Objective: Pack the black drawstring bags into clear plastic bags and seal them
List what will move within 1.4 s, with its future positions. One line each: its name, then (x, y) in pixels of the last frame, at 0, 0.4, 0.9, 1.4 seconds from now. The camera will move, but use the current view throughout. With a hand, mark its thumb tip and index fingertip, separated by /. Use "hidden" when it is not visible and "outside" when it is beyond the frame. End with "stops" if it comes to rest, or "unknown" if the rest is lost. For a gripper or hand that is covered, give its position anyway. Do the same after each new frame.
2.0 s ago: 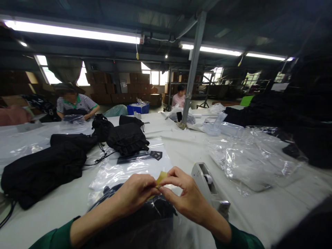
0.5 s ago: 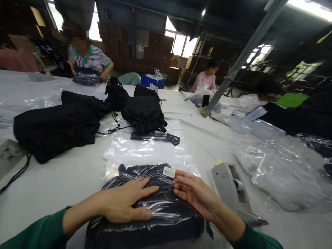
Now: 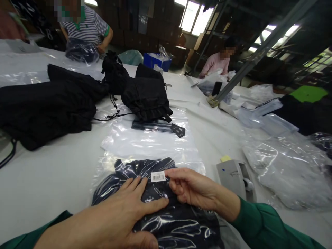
black bag packed in clear plastic: (156, 207) (154, 206) (156, 202) (158, 197)
left hand: (156, 245)/(164, 197) (154, 248)/(169, 200) (149, 245)/(161, 187) (150, 237)/(161, 186)
right hand: (166, 173)/(168, 177) (166, 170)/(168, 174) (166, 172)/(170, 182) (165, 174)/(171, 184)

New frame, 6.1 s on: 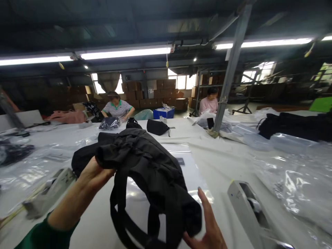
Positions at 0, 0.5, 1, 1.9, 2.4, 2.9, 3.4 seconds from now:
black and white hang tags: hidden outside outside outside (169, 165) (161, 187) hidden
right hand: (190, 219)/(202, 192) (205, 248)/outside outside/(235, 245) (191, 245)/(165, 220) (175, 182)/(172, 195) (169, 203)/(163, 179) (160, 225)/(155, 225)

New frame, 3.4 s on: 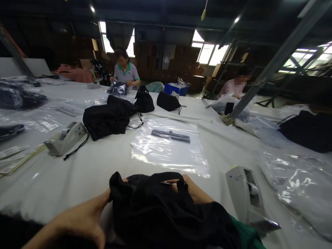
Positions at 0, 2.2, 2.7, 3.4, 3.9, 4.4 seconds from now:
black drawstring bag with handles: (163, 211) (172, 162) (174, 188) (175, 189) (177, 185) (176, 173)
left hand: (108, 233)/(124, 176) (148, 165)/(146, 164) (150, 175)/(148, 178) (150, 175)/(144, 183) (178, 179)/(185, 179) (173, 177)/(178, 178)

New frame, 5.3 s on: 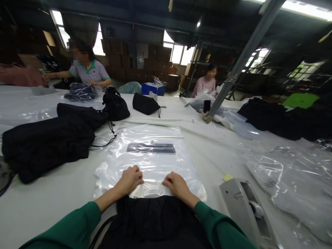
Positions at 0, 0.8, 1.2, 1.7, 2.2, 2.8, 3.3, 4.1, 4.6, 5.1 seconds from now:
black drawstring bag with handles: (153, 225) (153, 225) (153, 225) (153, 225) (153, 225) (153, 225) (153, 225) (153, 225) outside (150, 239)
clear plastic bag: (150, 163) (152, 162) (151, 162) (150, 163) (152, 162) (150, 164) (152, 165) (154, 181) (153, 184) (155, 177)
left hand: (143, 179)/(141, 178) (148, 163)/(147, 169) (151, 165)/(151, 169) (143, 165)/(142, 166) (114, 162)/(119, 162) (111, 156)/(110, 157) (116, 192)/(113, 190) (118, 202)/(123, 205) (102, 234)/(108, 236) (118, 180)/(118, 187)
right hand: (164, 180)/(165, 183) (160, 174)/(161, 167) (155, 167)/(156, 163) (178, 170)/(176, 173) (199, 170)/(193, 169) (193, 166)/(196, 167) (195, 189)/(192, 189) (190, 206)/(185, 201) (193, 226)/(194, 234) (197, 198)/(195, 205)

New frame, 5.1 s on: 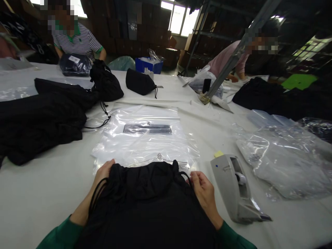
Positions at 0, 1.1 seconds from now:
black drawstring bag with handles: (149, 209) (155, 204)
left hand: (116, 159)/(117, 166) (112, 167)/(111, 182)

